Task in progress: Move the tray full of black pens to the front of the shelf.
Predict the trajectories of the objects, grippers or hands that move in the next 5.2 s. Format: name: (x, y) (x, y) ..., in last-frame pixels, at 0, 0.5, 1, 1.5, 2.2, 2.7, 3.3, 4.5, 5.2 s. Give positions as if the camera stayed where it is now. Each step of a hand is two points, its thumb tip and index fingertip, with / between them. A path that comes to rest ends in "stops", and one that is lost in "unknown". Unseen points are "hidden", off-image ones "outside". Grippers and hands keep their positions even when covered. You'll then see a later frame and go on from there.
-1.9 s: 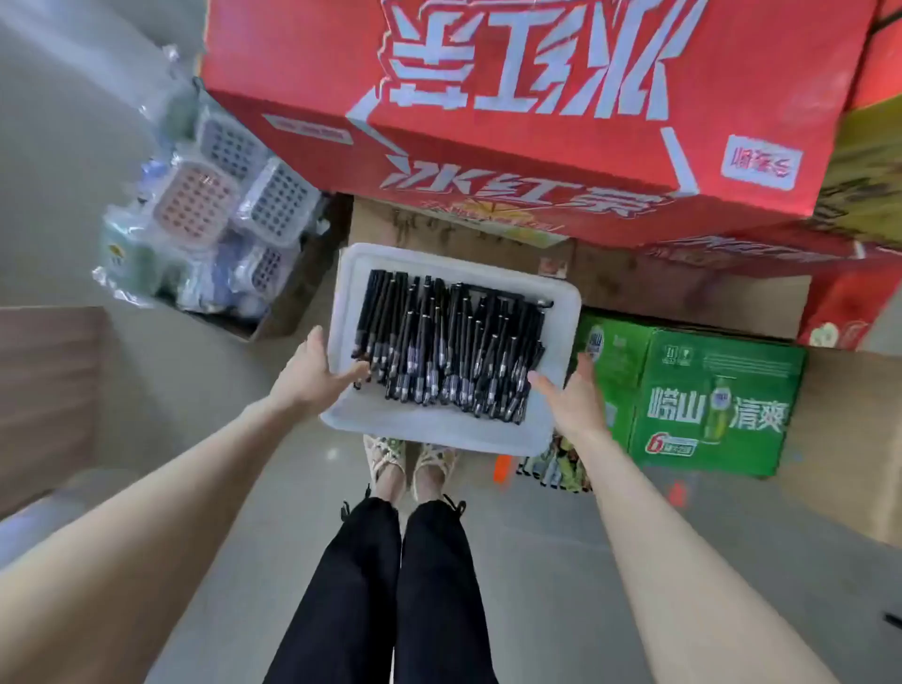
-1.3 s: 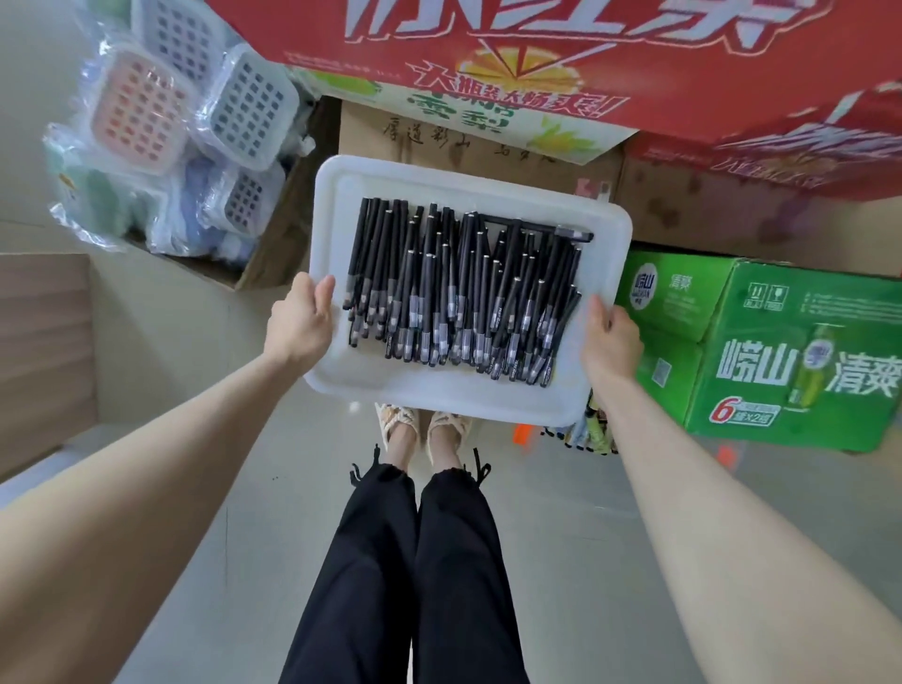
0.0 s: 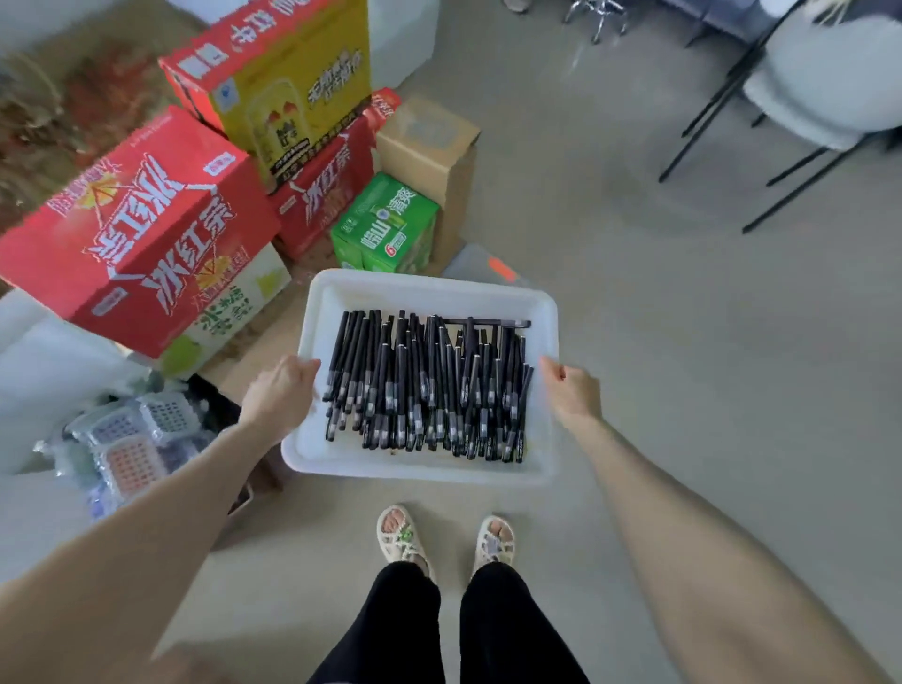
white plastic tray of black pens: (426, 378) (666, 444) (869, 457) outside outside outside outside outside outside
left hand: (309, 361)/(306, 386) (575, 378)/(547, 403) (815, 367)/(768, 378) outside outside outside outside outside outside
right hand: (547, 356)/(555, 390) (818, 475)/(823, 525) outside outside outside outside outside outside outside

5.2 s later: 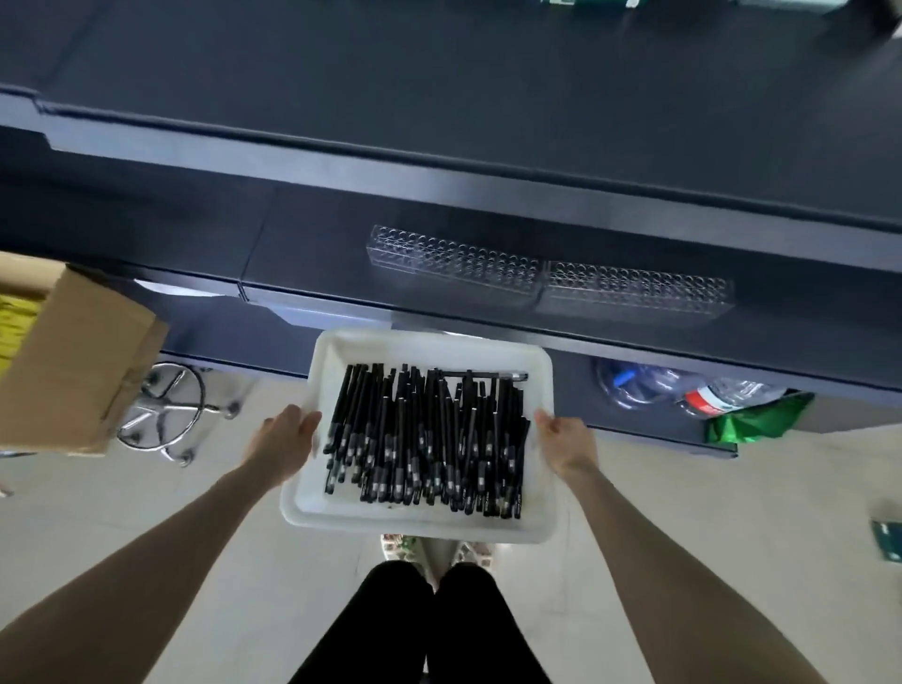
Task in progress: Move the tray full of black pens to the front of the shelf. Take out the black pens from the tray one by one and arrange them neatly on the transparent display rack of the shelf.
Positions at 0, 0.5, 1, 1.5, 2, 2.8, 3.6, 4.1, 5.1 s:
white plastic tray of black pens: (424, 436) (413, 445) (415, 452) stops
black pen: hidden hidden hidden hidden hidden (435, 410) (426, 218) (406, 199) (393, 218)
left hand: (312, 411)/(296, 427) (335, 422)/(328, 434) (345, 438)/(336, 447) (383, 463)/(380, 442) (399, 457)/(390, 433) (401, 439)/(405, 412) (384, 276)/(355, 230) (386, 278)/(373, 240) (380, 293)/(369, 253)
right hand: (540, 406)/(540, 441) (491, 437)/(488, 461) (486, 443)/(486, 459) (447, 469)/(458, 460) (437, 460)/(447, 460) (435, 443)/(432, 445) (404, 238)/(407, 228) (383, 214)/(386, 207) (362, 238)/(360, 225)

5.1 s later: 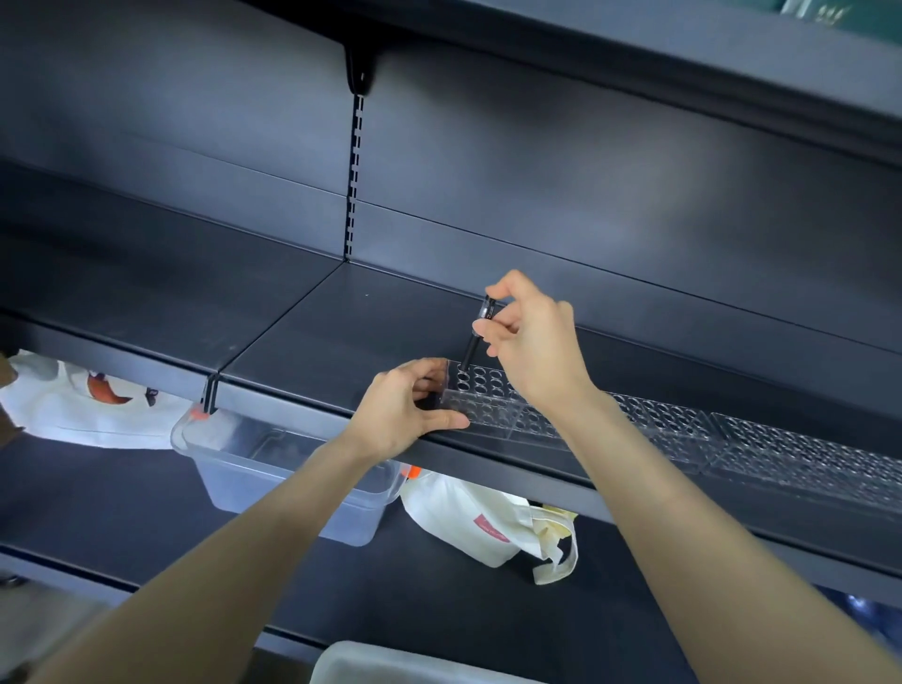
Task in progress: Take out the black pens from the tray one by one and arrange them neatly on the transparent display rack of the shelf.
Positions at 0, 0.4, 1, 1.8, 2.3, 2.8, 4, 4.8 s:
black pen: hidden hidden hidden outside outside (542, 417) (496, 335) (493, 336)
left hand: (468, 422)/(453, 362) (468, 432)/(450, 371) (435, 648)/(426, 569) outside outside (485, 472)/(471, 420) (463, 424)/(447, 349) (428, 660)/(420, 560)
right hand: (479, 317)/(483, 297) (489, 321)/(499, 287) (536, 607)/(542, 560) outside outside (583, 402)/(607, 369) (515, 320)/(505, 298) (535, 626)/(544, 567)

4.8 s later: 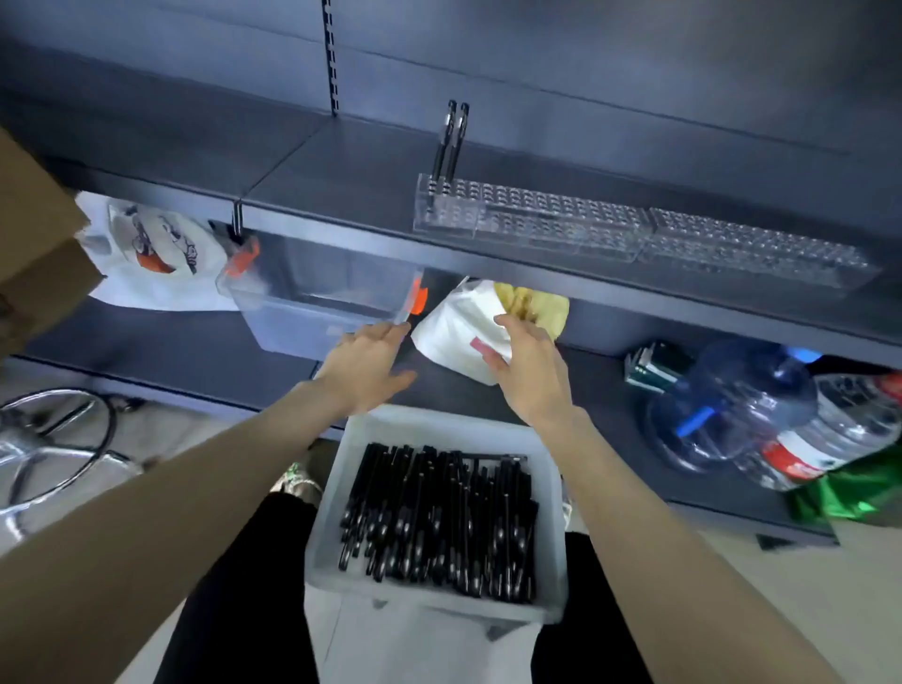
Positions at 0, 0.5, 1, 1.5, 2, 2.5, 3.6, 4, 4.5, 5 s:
black pen: hidden hidden (466, 513) (463, 409) (491, 215) (497, 120) (472, 142) stops
left hand: (415, 367)/(408, 316) (407, 531)/(395, 478) (414, 520)/(398, 491) (424, 406)/(432, 393) (454, 259)/(455, 241) (452, 210)/(416, 154) (442, 224)/(402, 167) (429, 325)/(422, 287) (413, 504)/(407, 462) (419, 514)/(411, 486)
right hand: (488, 345)/(496, 313) (462, 525)/(484, 496) (461, 516)/(463, 529) (491, 413)/(490, 403) (505, 195)/(517, 161) (516, 92)/(530, 64) (483, 141)/(486, 99) (497, 309)/(498, 275) (461, 506)/(476, 479) (453, 517)/(461, 508)

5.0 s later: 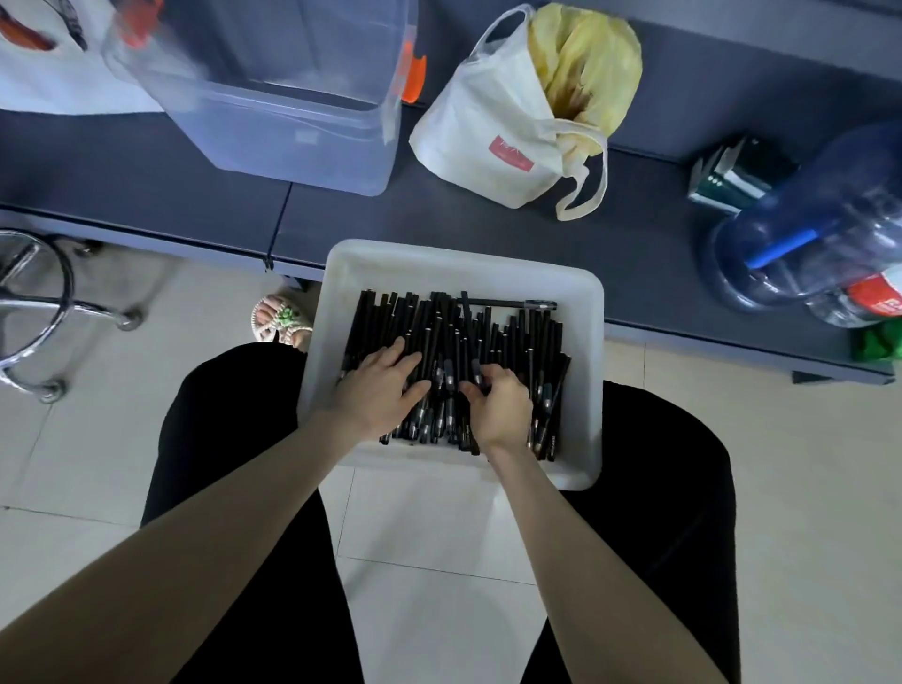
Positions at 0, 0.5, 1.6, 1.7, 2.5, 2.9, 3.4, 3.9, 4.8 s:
black pen: (474, 353) (469, 300) outside outside outside outside stops
black pen: hidden hidden hidden hidden hidden hidden hidden (482, 358) outside
left hand: (427, 376)/(417, 343) (432, 290)/(439, 245) outside outside outside (399, 19)/outside (422, 338)/(410, 295) (427, 361)/(420, 333) outside
right hand: (469, 376)/(477, 364) (486, 323)/(492, 306) outside outside outside outside (478, 350)/(499, 322) (473, 362)/(486, 360) outside

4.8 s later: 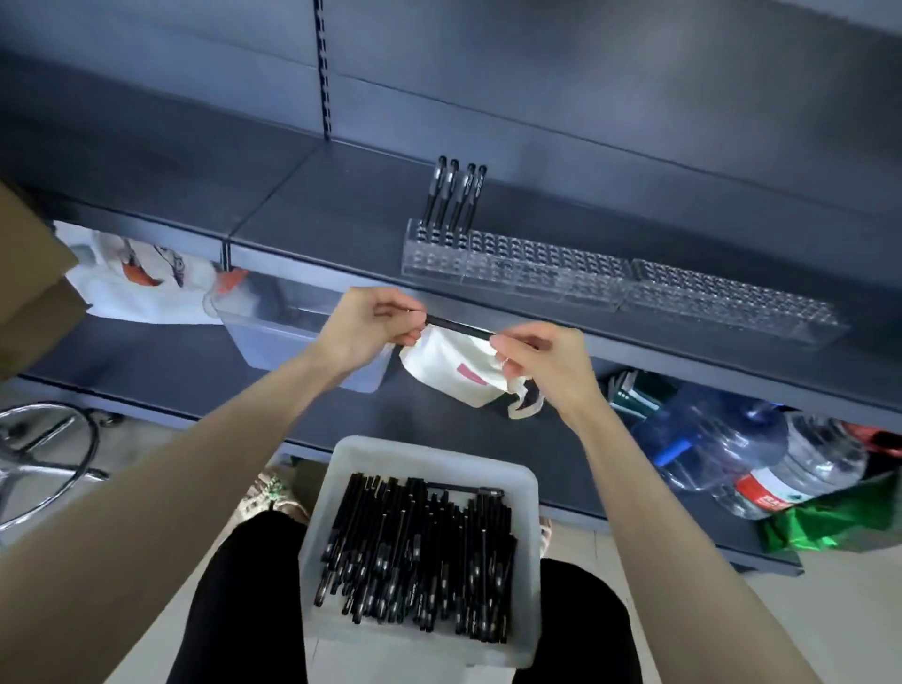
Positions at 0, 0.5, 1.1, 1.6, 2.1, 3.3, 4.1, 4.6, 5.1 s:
black pen: (459, 327) (503, 223) (503, 197) (493, 209) stops
black pen: hidden hidden hidden hidden hidden (448, 544) (448, 495) (455, 364) (532, 209)
left hand: (420, 320)/(423, 316) (439, 252)/(429, 238) (434, 264)/(410, 210) (433, 268)/(408, 207) (421, 306)/(408, 259) (400, 545)/(386, 515) (456, 482)/(449, 477) (400, 340)/(405, 345) (437, 258)/(415, 226)
right hand: (494, 342)/(495, 342) (517, 196)/(548, 153) (500, 183)/(514, 155) (498, 195)/(502, 172) (497, 292)/(509, 257) (441, 553)/(456, 551) (431, 482)/(449, 514) (497, 391)/(499, 375) (556, 186)/(570, 178)

